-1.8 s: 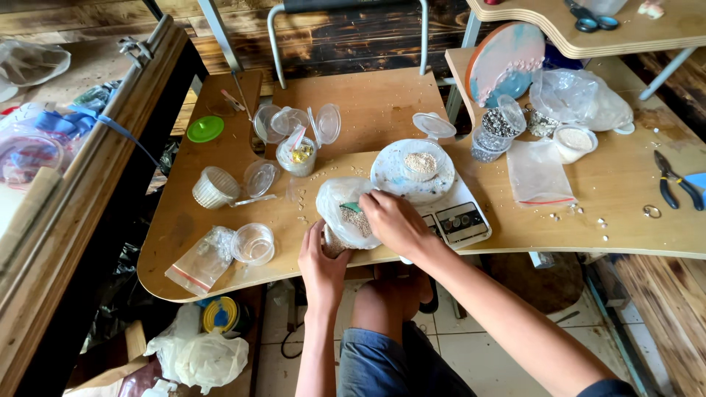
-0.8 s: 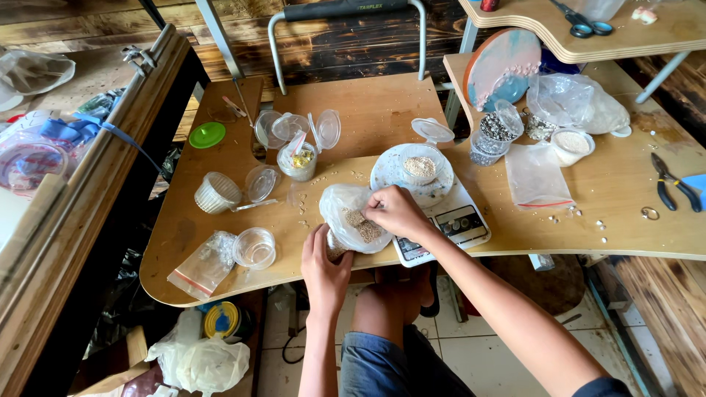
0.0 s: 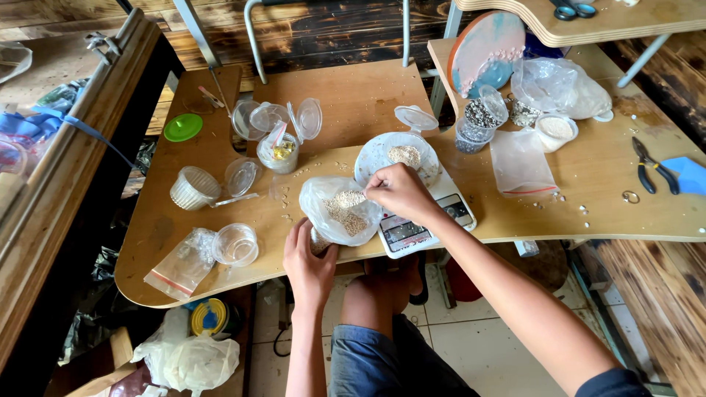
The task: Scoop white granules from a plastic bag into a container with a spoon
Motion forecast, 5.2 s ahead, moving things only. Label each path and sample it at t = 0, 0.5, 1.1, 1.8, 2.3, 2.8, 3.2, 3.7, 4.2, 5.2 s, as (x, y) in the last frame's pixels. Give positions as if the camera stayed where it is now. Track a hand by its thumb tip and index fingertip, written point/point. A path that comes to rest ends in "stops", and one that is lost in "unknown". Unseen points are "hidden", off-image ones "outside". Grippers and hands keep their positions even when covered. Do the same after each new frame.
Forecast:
green plastic spoon: (359, 197) (391, 166) (424, 142) (423, 141) (423, 142) (407, 156) (346, 206) (357, 217) (355, 214) (361, 193)
right hand: (367, 193)/(367, 197) (401, 164)/(399, 167) (437, 142)/(431, 141) (435, 138)/(431, 139) (432, 140)/(431, 145) (419, 156)/(414, 162) (363, 208)/(351, 205) (362, 216)/(359, 222) (360, 213)/(361, 221) (374, 189)/(370, 193)

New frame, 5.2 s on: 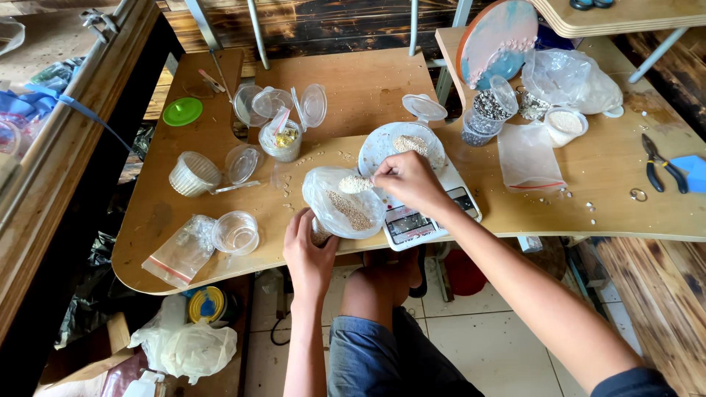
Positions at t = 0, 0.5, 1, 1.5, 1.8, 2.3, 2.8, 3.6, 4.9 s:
green plastic spoon: (365, 183) (412, 142) (428, 126) (430, 127) (433, 124) (428, 126) (353, 195) (358, 200) (365, 187)
right hand: (378, 179)/(374, 184) (421, 144)/(418, 147) (441, 129)/(438, 127) (443, 125)/(441, 124) (444, 125)/(442, 125) (441, 127)/(440, 131) (372, 194)/(364, 197) (355, 200)/(353, 207) (378, 179)/(374, 186)

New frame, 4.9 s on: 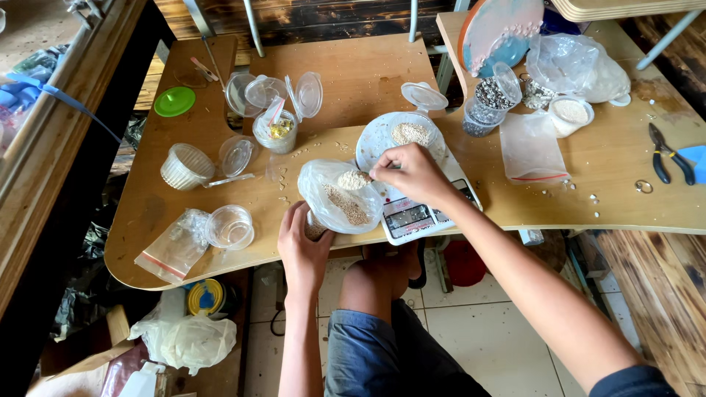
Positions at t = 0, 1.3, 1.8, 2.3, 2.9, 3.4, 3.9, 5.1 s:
green plastic spoon: (363, 179) (428, 120) (430, 116) (408, 145) (357, 205) (361, 208) (360, 201) (429, 118)
right hand: (376, 171)/(372, 178) (441, 119)/(438, 119) (444, 114)/(440, 119) (424, 143)/(419, 148) (376, 210)/(364, 206) (365, 205)/(366, 219) (366, 200)/(364, 207) (440, 120)/(438, 119)

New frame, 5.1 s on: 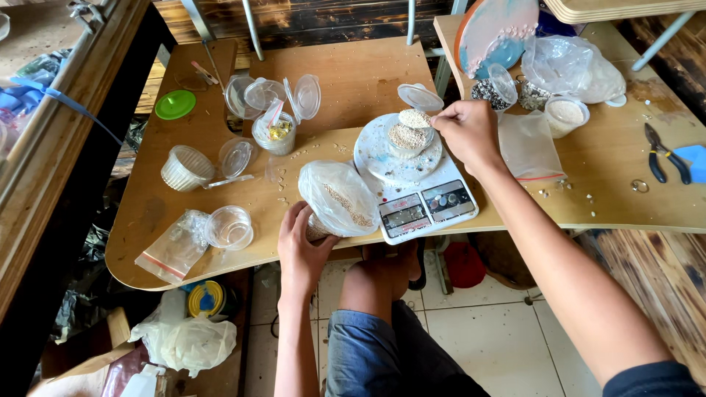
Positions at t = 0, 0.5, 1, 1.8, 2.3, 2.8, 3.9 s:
green plastic spoon: (425, 119) (424, 120) (424, 118) (383, 136) (344, 193) (342, 196) (348, 194)
right hand: (436, 121)/(433, 120) (438, 120)/(435, 121) (438, 117)/(434, 121) (399, 131)/(394, 134) (362, 188)/(349, 185) (348, 197)/(340, 199) (350, 200)/(344, 206)

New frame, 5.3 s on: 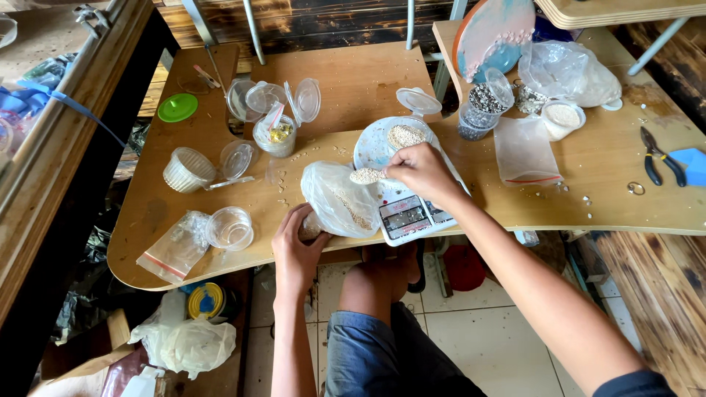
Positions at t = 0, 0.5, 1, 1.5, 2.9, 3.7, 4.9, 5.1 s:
green plastic spoon: (377, 174) (416, 132) (423, 126) (425, 121) (422, 135) stops
right hand: (386, 171)/(384, 174) (427, 133)/(422, 133) (434, 123)/(433, 122) (437, 120)/(435, 121) (429, 141)/(425, 136) (430, 136)/(427, 132) (424, 144)/(420, 137) (429, 141)/(423, 134)

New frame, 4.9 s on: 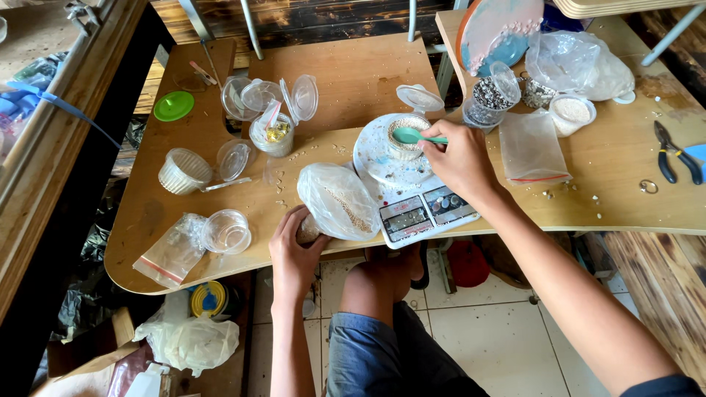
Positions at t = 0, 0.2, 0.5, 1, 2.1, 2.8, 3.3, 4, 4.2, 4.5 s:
green plastic spoon: (418, 137) (420, 132) (428, 125) (419, 138) (426, 126) (433, 118) (362, 192) (351, 210) stops
right hand: (425, 142)/(421, 135) (430, 138)/(425, 131) (437, 131)/(432, 123) (427, 142)/(424, 138) (437, 132)/(429, 121) (439, 125)/(437, 116) (376, 187)/(360, 183) (354, 214)/(343, 209) (349, 217)/(339, 213) (347, 216)/(337, 215)

